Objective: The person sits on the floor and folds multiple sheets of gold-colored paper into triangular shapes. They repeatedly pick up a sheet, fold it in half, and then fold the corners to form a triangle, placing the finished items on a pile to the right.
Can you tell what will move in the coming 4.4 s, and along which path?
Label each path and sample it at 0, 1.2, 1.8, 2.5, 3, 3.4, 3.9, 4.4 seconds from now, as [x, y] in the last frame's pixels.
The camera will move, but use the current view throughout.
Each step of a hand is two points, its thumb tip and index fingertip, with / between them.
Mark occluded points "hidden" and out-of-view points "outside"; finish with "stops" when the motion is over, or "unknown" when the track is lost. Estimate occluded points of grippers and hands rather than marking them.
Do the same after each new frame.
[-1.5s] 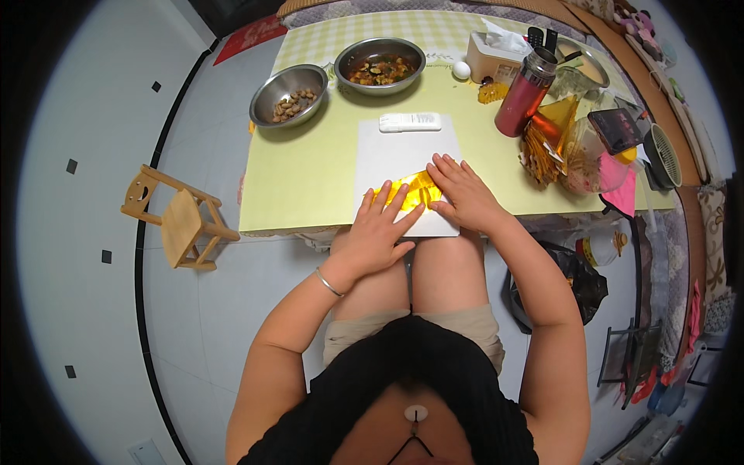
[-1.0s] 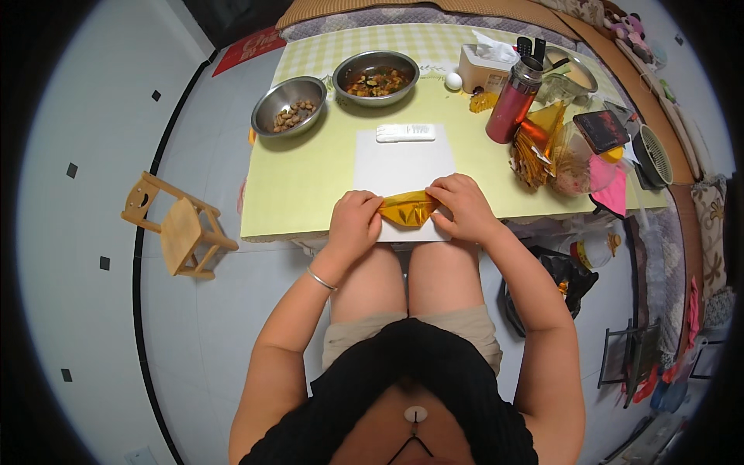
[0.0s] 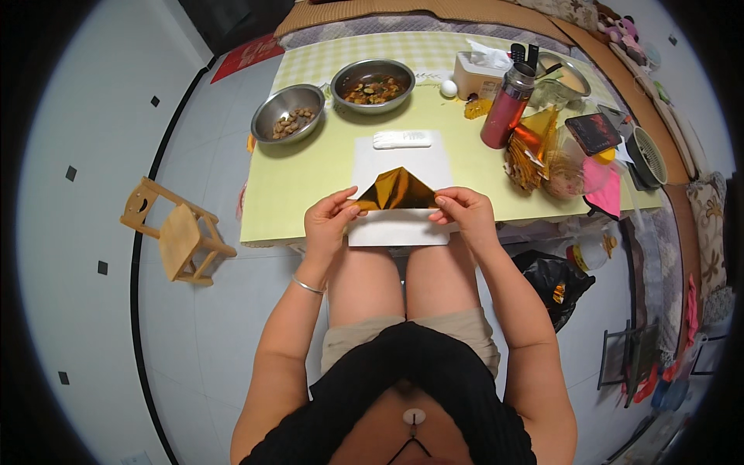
gold paper folded into a triangle: [396, 192] [543, 131] [528, 127] [528, 127] [528, 127] [528, 127] [528, 127] [505, 152]
rectangular gold sheet with white back: [399, 224] [399, 224] [399, 224] [396, 218] [396, 175] stops
left hand: [357, 207]/[356, 192] [526, 146]/[527, 154] [392, 191]/[391, 186] [365, 230]/[369, 208] [356, 193]/[348, 186] [357, 194]/[345, 177] [382, 225]/[390, 199] [369, 210]/[362, 202]
right hand: [438, 197]/[434, 194] [548, 201]/[543, 190] [440, 239]/[439, 217] [432, 219]/[434, 219] [435, 193]/[442, 193] [436, 195]/[446, 199] [403, 227]/[405, 192] [486, 183]/[487, 175]

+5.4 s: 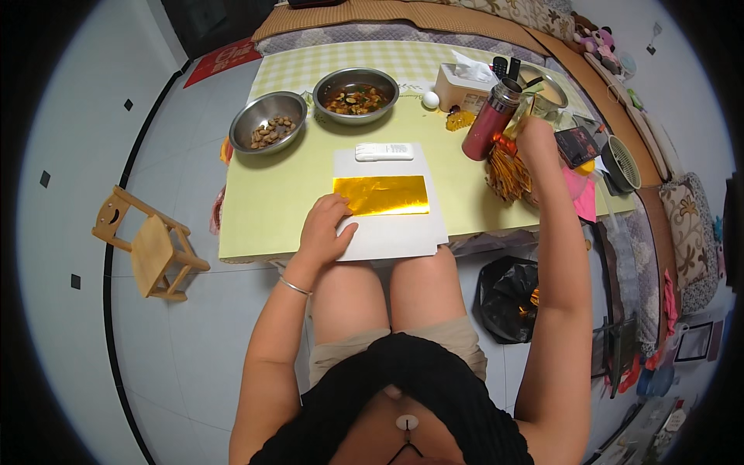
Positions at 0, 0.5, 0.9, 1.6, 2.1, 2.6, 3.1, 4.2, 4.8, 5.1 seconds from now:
rectangular gold sheet with white back: [381, 194] [380, 196] [379, 195] [378, 196] [376, 194] [376, 197] [377, 205] [369, 209] [372, 209] [396, 161]
left hand: [352, 226]/[347, 214] [353, 227]/[347, 214] [346, 216]/[340, 203] [341, 201]/[338, 179] [338, 198]/[336, 179] [336, 197]/[336, 197] [335, 209]/[328, 212] [329, 224]/[341, 198] [366, 231]/[346, 203] [369, 164]/[368, 166]
right hand: [520, 127]/[520, 129] [512, 138]/[513, 140] [429, 182]/[429, 182] [413, 196]/[420, 178] [411, 196]/[420, 176] [416, 183]/[414, 187] [417, 200]/[422, 209] [410, 229]/[407, 205] [406, 214]/[406, 208] [414, 177]/[427, 147]

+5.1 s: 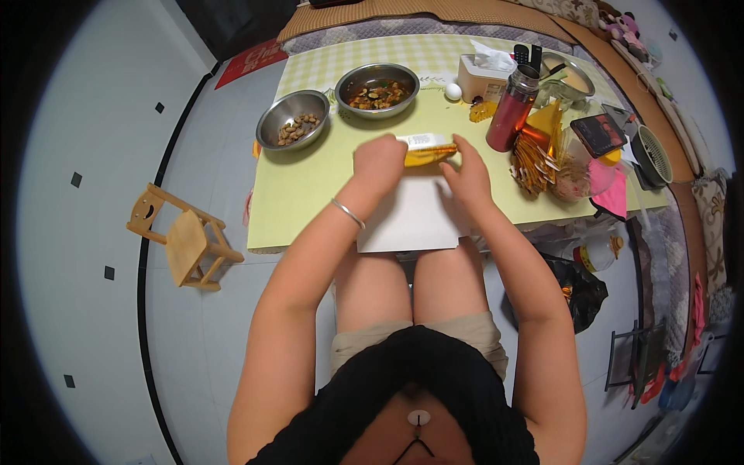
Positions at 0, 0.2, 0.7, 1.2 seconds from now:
rectangular gold sheet with white back: [423, 155] [435, 138] [417, 187] [412, 235]
white-backed paper sheet: [408, 207] [408, 207] [412, 235] [410, 210]
left hand: [395, 158]/[395, 159] [398, 154]/[404, 150] [402, 211]/[406, 202] [393, 240]/[392, 234]
right hand: [441, 170]/[454, 140] [448, 177]/[481, 134] [447, 243]/[436, 234] [438, 236]/[438, 230]

